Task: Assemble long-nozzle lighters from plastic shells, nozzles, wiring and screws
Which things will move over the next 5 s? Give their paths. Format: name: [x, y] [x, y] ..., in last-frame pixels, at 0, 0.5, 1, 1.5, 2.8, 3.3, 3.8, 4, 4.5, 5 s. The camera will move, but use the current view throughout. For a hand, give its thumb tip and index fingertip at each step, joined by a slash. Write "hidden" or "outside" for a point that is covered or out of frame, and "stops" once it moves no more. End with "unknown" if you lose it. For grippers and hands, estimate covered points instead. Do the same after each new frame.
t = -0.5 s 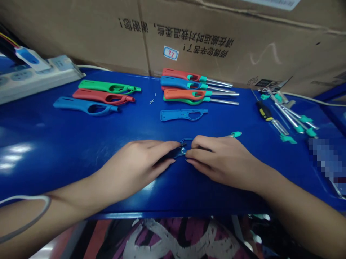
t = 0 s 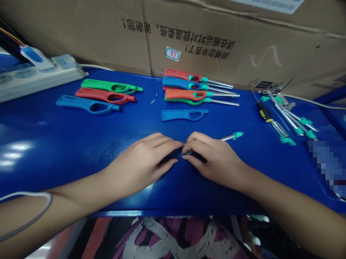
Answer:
open blue lighter shell with wiring: [177, 153] [177, 153] [178, 151] [182, 145] [182, 144] [185, 144] [183, 145] [182, 147] [180, 149] [183, 151]
metal nozzle with teal tip: [227, 138] [224, 138] [237, 134] [232, 129] [232, 132] [233, 130] [232, 129] [231, 130] [230, 132] [238, 134]
left hand: [176, 159]/[185, 149] [178, 159]/[186, 148] [173, 157]/[185, 145] [174, 157]/[183, 143] [165, 157]/[180, 143] [168, 161]/[183, 152] [172, 157]/[179, 148] [171, 157]/[176, 149] [168, 154]/[177, 149] [172, 158]/[181, 152]
right hand: [187, 155]/[184, 154] [186, 156]/[183, 153] [191, 147]/[195, 147] [188, 145]/[187, 144] [191, 146]/[192, 147] [193, 144]/[194, 146] [189, 149]/[189, 148] [188, 149]/[188, 149] [185, 148]/[190, 150] [191, 148]/[192, 150]

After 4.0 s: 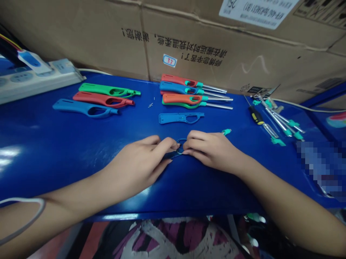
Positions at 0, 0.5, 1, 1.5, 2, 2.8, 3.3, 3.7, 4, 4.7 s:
open blue lighter shell with wiring: [179, 149] [177, 151] [180, 153] [175, 154] [177, 154] [185, 150] stops
metal nozzle with teal tip: [225, 132] [225, 134] [232, 136] [230, 135] [230, 137] hidden hidden hidden hidden [203, 149]
left hand: [168, 159]/[174, 151] [166, 156]/[174, 151] [170, 160]/[178, 154] [172, 161]/[180, 150] [172, 160]/[180, 151] [173, 160]/[186, 155] [171, 163]/[187, 158] [171, 164]/[185, 159] stops
right hand: [185, 151]/[185, 151] [182, 150]/[187, 152] [188, 150]/[189, 151] [188, 152]/[187, 155] [189, 156]/[186, 157] [199, 148]/[195, 150] [196, 159]/[195, 160] [201, 159]/[194, 160] [200, 146]/[199, 149] [206, 154]/[195, 149]

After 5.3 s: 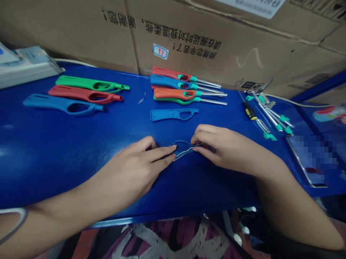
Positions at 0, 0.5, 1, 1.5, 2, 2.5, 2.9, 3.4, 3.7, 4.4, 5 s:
right hand: [198, 148]/[193, 149] [201, 150]/[195, 152] [196, 149]/[196, 153] [198, 150]/[197, 157] [200, 151]/[193, 153] [201, 155]/[195, 153] [199, 153]/[195, 152] [200, 157]/[197, 156] [201, 154]/[192, 150] [199, 158]/[194, 155] [195, 158]/[194, 158]

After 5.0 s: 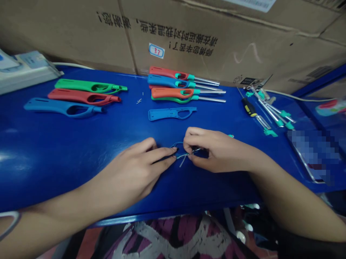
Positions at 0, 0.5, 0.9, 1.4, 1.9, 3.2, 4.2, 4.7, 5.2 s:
metal nozzle with teal tip: [199, 149] [197, 149] [229, 135] hidden hidden hidden hidden hidden hidden
right hand: [194, 156]/[192, 156] [194, 158]/[191, 154] [187, 140]/[193, 141] [193, 151]/[192, 151] [194, 151]/[193, 159] [194, 152]/[190, 159] [193, 149]/[191, 153] [194, 152]/[192, 158] [188, 154]/[192, 156]

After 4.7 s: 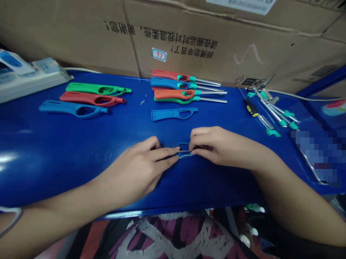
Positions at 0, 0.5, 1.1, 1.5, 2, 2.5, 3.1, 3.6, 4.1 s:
open blue lighter shell with wiring: [182, 153] [182, 152] [183, 151] [183, 147] [183, 146] [181, 147] [177, 146] [174, 150] [180, 147]
teal plastic trigger: [273, 132] [273, 132] [273, 132] [273, 132] [278, 130] [242, 113] [202, 123] stops
left hand: [166, 166]/[182, 158] [165, 166]/[182, 158] [169, 165]/[183, 158] [166, 158]/[183, 149] [166, 157]/[182, 147] [168, 158]/[176, 146] [165, 155]/[174, 146] [167, 155]/[175, 141] [164, 158]/[176, 146]
right hand: [195, 151]/[193, 157] [189, 152]/[193, 155] [195, 153]/[192, 156] [198, 165]/[186, 155] [267, 128]/[272, 127] [240, 119]/[235, 107] [199, 127]/[197, 127] [183, 144]/[184, 147] [203, 128]/[200, 116]

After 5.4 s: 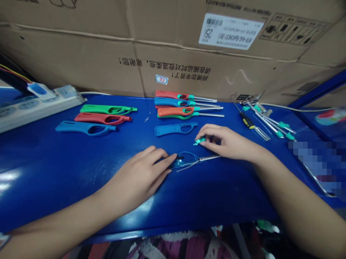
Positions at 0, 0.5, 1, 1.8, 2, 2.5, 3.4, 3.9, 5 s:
open blue lighter shell with wiring: [182, 160] [183, 160] [183, 160] [176, 162] [173, 164] [171, 166] [177, 165] [179, 161] [176, 161]
metal nozzle with teal tip: [210, 158] [210, 158] [210, 158] [227, 143] [224, 142] [220, 141] [226, 143] [213, 157] [213, 157]
teal plastic trigger: [200, 142] [195, 133] [195, 133] [182, 156] [181, 158] stops
small blue plastic part: hidden hidden hidden hidden hidden hidden hidden [246, 111] [230, 109]
left hand: [169, 171]/[179, 158] [170, 171]/[180, 158] [171, 171]/[180, 159] [169, 169]/[177, 158] [169, 170]/[177, 158] [169, 171]/[177, 160] [162, 176]/[182, 160] [164, 170]/[176, 156] [172, 162]/[179, 144]
right hand: [202, 144]/[196, 143] [196, 138]/[191, 130] [198, 139]/[199, 127] [190, 157]/[189, 159] [189, 158]/[188, 160] [190, 160]/[188, 162] [192, 161]/[186, 162] [240, 116]/[244, 108] [228, 121]/[233, 116]

